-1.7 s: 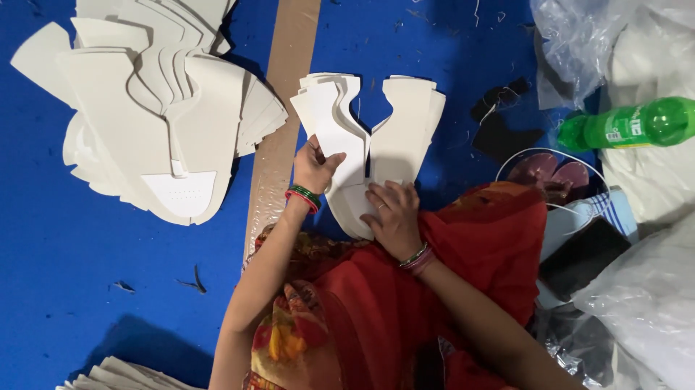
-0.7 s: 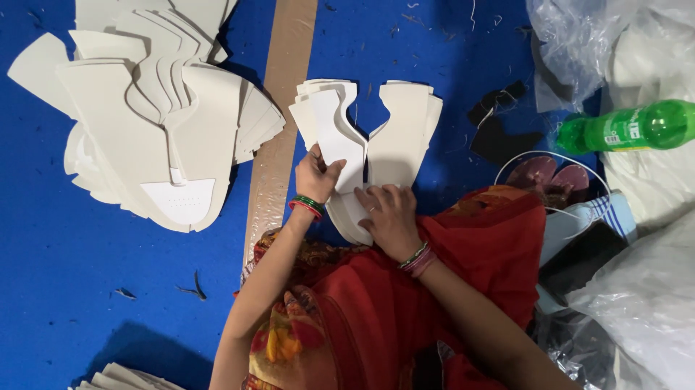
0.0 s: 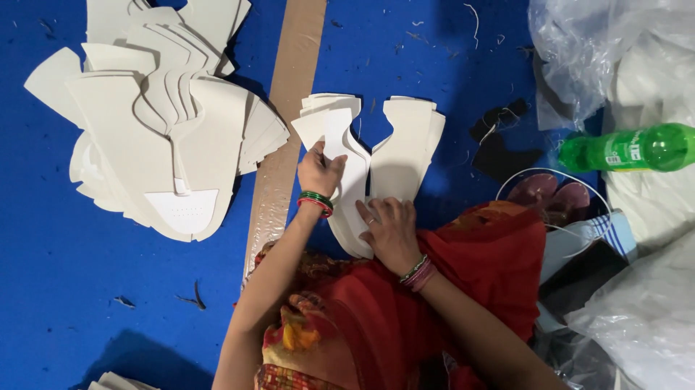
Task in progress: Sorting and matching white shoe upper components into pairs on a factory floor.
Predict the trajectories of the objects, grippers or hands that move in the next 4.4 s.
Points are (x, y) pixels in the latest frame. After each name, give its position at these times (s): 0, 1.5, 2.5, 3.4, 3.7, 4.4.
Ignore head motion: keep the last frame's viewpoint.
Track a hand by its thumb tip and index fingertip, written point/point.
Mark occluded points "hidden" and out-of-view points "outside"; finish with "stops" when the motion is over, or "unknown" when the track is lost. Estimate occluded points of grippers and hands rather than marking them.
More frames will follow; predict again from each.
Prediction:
white shoe side panel: (347, 157) (343, 172) (362, 166) stops
left hand: (345, 158)/(332, 150) (330, 140)/(333, 129) (229, 170)/(232, 142) (193, 160)/(151, 118) (241, 182)/(202, 136) (256, 185)/(218, 148)
right hand: (362, 237)/(358, 203) (361, 245)/(356, 211) (371, 238)/(366, 208) (375, 221)/(379, 207) (332, 79)/(338, 71) outside

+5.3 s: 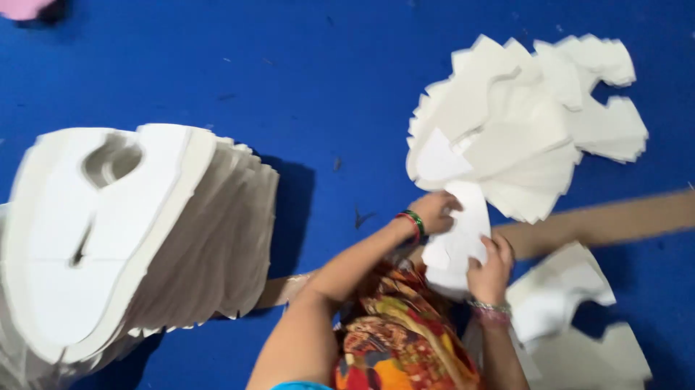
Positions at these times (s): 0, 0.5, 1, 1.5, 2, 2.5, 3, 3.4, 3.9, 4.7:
small stack of white panels: (458, 238) (457, 222) (473, 248) (462, 232) stops
white shoe side panel: hidden hidden (489, 204) (556, 329) (523, 352) (585, 363) (568, 342) (569, 339) (560, 334) (545, 327)
left hand: (447, 220)/(459, 210) (453, 199)/(455, 183) (494, 185)/(496, 170) (514, 321)/(525, 309) (483, 327)/(507, 318) (472, 327)/(504, 327) (476, 331)/(497, 329) (472, 333)/(496, 329) (473, 336)/(499, 332) (485, 341)/(510, 327)
right hand: (472, 258)/(482, 237) (453, 241)/(459, 225) (435, 274)/(458, 251) (545, 343)/(550, 317) (544, 365)/(531, 346) (568, 363)/(575, 356) (544, 342)/(555, 339) (546, 341)/(553, 337) (538, 337)/(552, 336) (552, 329)/(570, 336)

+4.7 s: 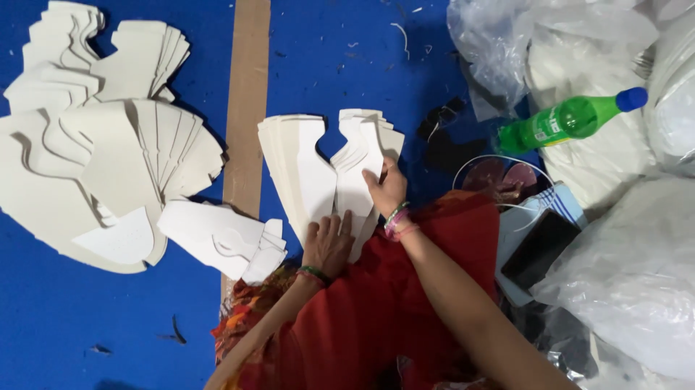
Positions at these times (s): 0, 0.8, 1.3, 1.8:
right hand: (365, 172)/(376, 159) (380, 134)/(380, 134) (375, 131)/(390, 111) (354, 198)/(371, 170)

